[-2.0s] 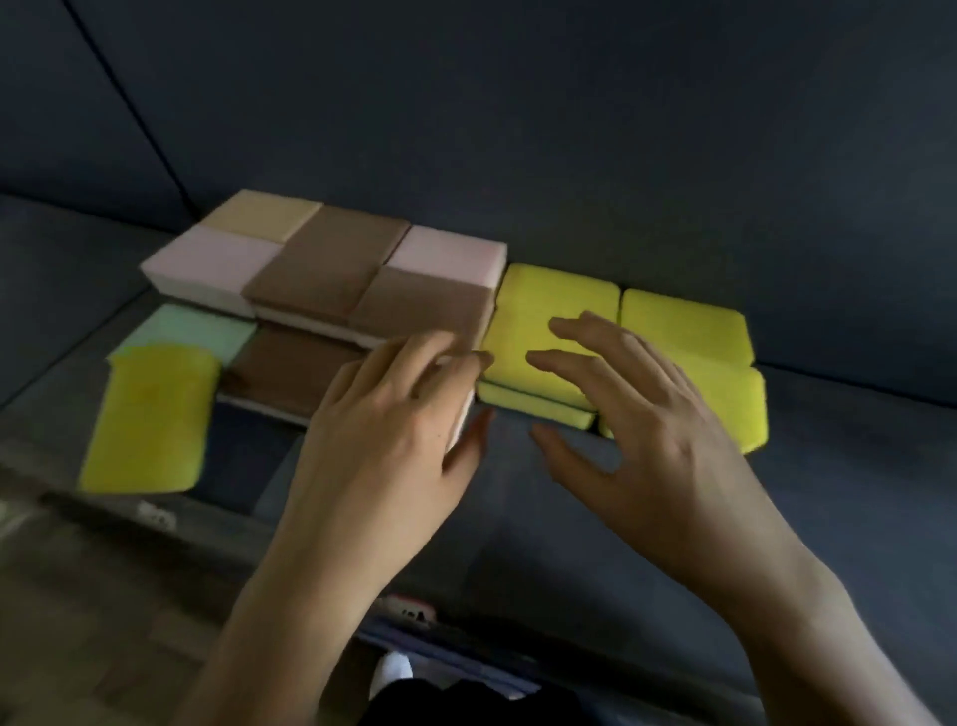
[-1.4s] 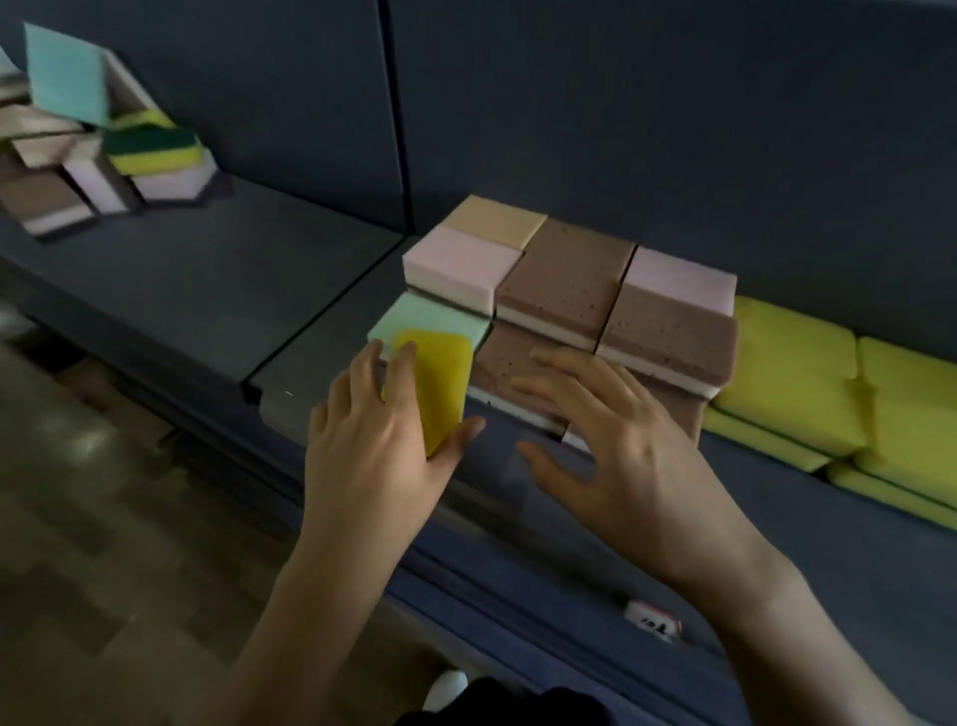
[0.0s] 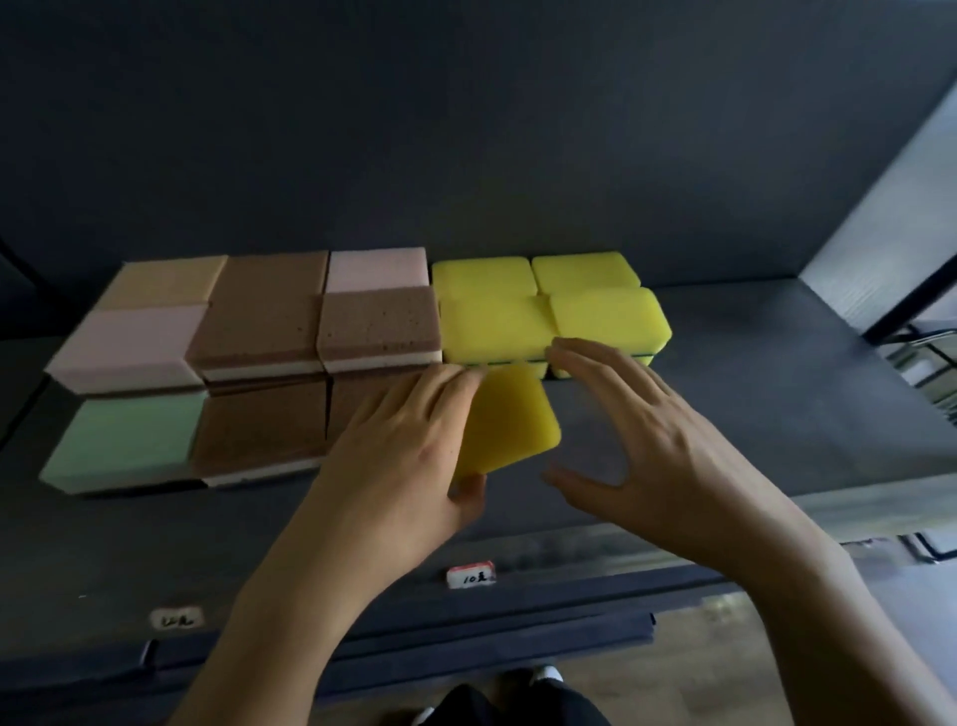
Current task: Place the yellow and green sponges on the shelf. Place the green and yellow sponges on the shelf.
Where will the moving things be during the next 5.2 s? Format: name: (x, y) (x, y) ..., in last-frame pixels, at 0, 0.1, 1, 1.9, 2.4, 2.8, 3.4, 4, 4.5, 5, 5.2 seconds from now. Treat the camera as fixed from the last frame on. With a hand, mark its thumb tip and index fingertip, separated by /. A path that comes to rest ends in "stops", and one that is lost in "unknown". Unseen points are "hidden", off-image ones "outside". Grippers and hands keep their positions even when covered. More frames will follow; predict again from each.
yellow sponge with green scouring pad: (493, 424) (521, 425) (527, 400) (497, 418) (489, 410) (490, 404) (476, 411) stops
left hand: (475, 497)/(477, 377) (498, 499)/(506, 377) (499, 470)/(492, 357) (411, 461)/(435, 405) (413, 454)/(436, 403) (415, 449)/(436, 403) (428, 461)/(430, 391) (38, 636)/(2, 590) outside outside outside
right hand: (541, 469)/(549, 350) (548, 480)/(549, 354) (538, 447)/(524, 377) (511, 464)/(500, 399) (508, 446)/(485, 408) (505, 440)/(483, 401) (487, 457)/(475, 393) (127, 579)/(87, 531) outside outside outside

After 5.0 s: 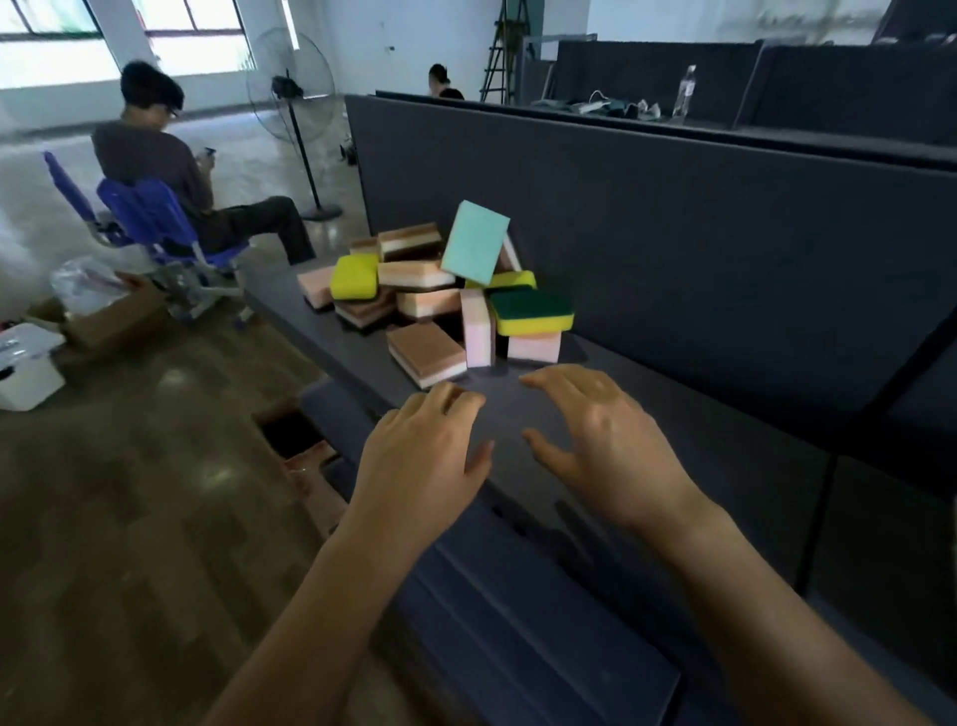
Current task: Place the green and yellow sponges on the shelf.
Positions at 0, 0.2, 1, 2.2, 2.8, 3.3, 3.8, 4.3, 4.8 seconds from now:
mint green sponge: (474, 241) (474, 241) (476, 240) (587, 384) outside outside outside outside outside
yellow sponge with green scouring pad: (531, 311) (531, 311) (532, 315) (650, 444) outside outside outside hidden hidden
left hand: (488, 438)/(476, 395) (494, 400)/(488, 358) (485, 286)/(470, 250) (562, 423)/(580, 327) outside outside outside outside unknown
right hand: (529, 436)/(528, 382) (534, 370)/(533, 324) (506, 327)/(534, 287) (604, 434)/(675, 405) outside outside outside unknown

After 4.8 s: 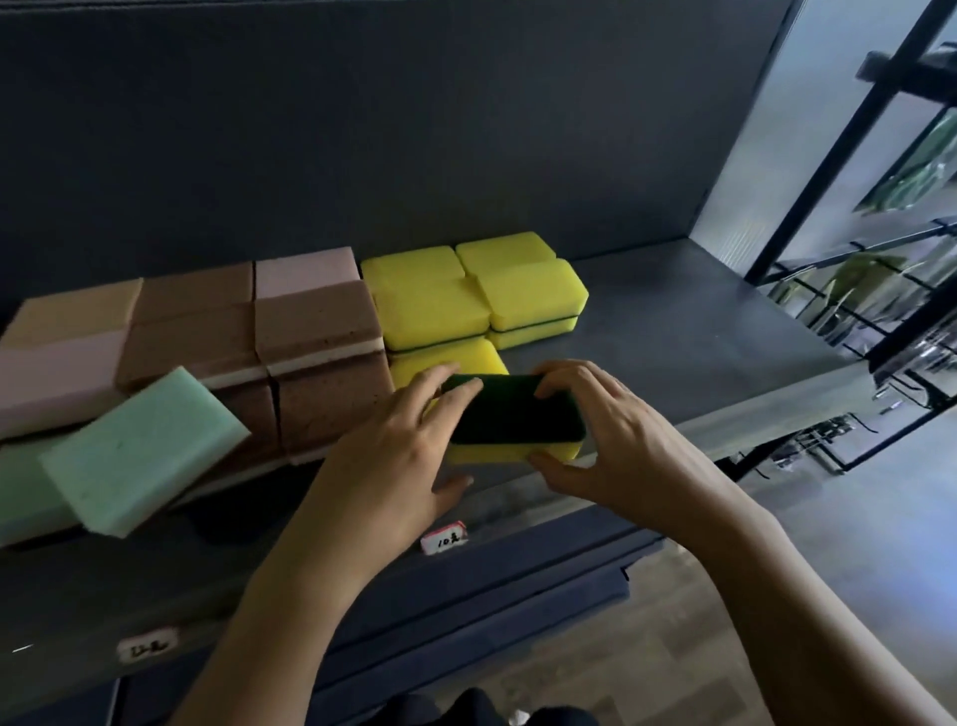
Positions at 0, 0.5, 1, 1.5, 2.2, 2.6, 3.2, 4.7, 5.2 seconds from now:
mint green sponge: (142, 452) (142, 452) (142, 452) (142, 452) (142, 452) (142, 452) (142, 452) (142, 452) (175, 442)
yellow sponge with green scouring pad: (513, 418) (524, 374) (529, 365) (547, 360) (560, 377) (557, 375) (545, 363) (556, 353) (556, 353)
left hand: (467, 477)/(478, 379) (460, 424)/(477, 327) (488, 419)/(484, 327) (508, 416)/(491, 324) (490, 403)/(488, 377) (494, 402)/(490, 384) (495, 410)/(487, 391) (338, 460)/(302, 418) (163, 495)/(78, 427)
right hand: (532, 458)/(537, 392) (548, 366)/(544, 338) (519, 399)/(526, 326) (549, 393)/(541, 332) (564, 406)/(551, 353) (564, 415)/(543, 370) (556, 391)/(531, 359) (395, 416)/(354, 370) (197, 464)/(166, 392)

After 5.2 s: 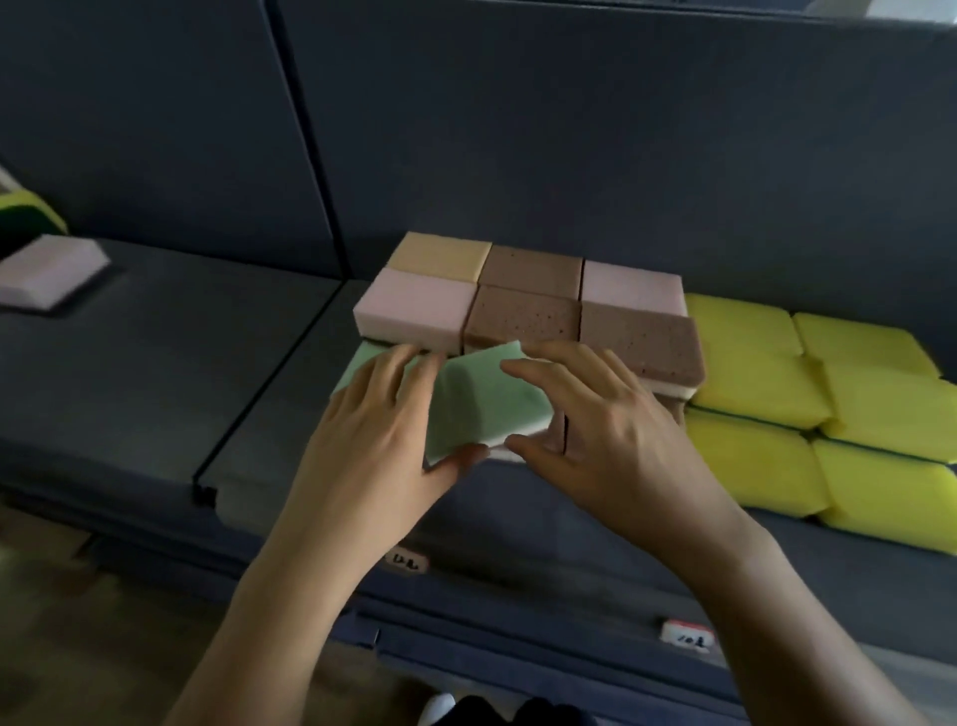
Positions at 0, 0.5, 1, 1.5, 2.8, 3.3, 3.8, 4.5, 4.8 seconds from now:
mint green sponge: (483, 401) (478, 416) (514, 439) (596, 454) (630, 429) (629, 430) (627, 424) stops
left hand: (485, 455)/(441, 362) (455, 472)/(446, 360) (474, 497)/(466, 366) (578, 513)/(565, 387) (537, 404)/(552, 356) (534, 382)/(551, 345) (532, 389)/(551, 347) (534, 394)/(553, 345) (530, 403)/(550, 346)
right hand: (515, 440)/(515, 364) (471, 462)/(484, 359) (498, 498)/(514, 387) (598, 519)/(611, 404) (615, 470)/(622, 391) (616, 468)/(620, 393) (613, 452)/(617, 386) (616, 455)/(616, 385) (605, 467)/(614, 384)

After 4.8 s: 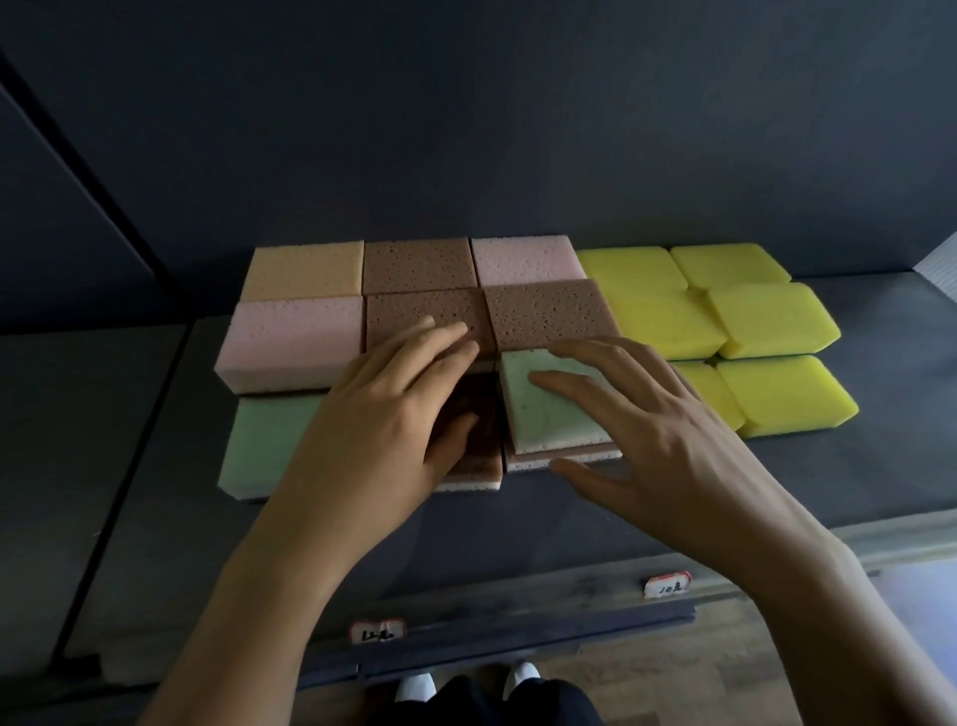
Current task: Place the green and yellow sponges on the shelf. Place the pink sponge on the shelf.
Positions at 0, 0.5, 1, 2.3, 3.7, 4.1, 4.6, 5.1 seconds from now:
left hand: (464, 420)/(467, 350) (467, 472)/(459, 422) (470, 470)/(462, 421) (460, 472)/(454, 436) (311, 487)/(337, 446) (255, 505)/(257, 450) outside outside
right hand: (557, 461)/(543, 373) (551, 456)/(533, 380) (534, 445)/(528, 379) (537, 459)/(528, 377) (406, 479)/(385, 426) (307, 487)/(282, 425) outside outside

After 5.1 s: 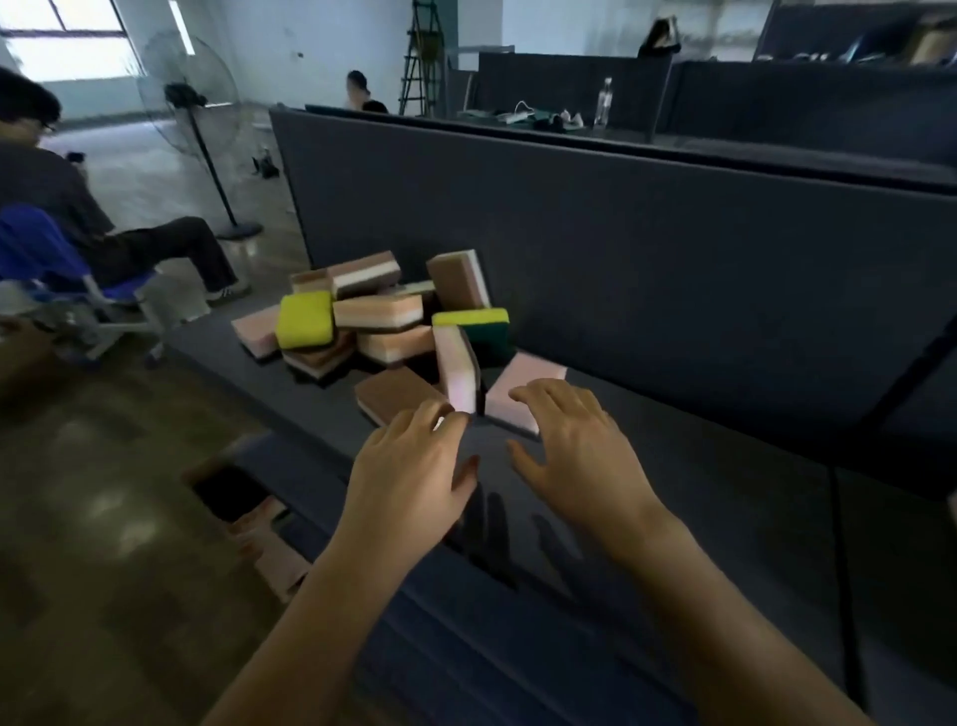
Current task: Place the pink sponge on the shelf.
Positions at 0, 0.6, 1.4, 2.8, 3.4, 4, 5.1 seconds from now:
pink sponge: (523, 389) (521, 403) (659, 484) outside outside outside outside
pink sponge: (456, 367) (456, 369) (577, 451) outside stops
left hand: (471, 463)/(460, 426) (467, 402)/(454, 342) (580, 485)/(578, 410) outside outside outside outside
right hand: (511, 440)/(512, 388) (492, 424)/(518, 364) (607, 510)/(659, 431) outside outside outside outside

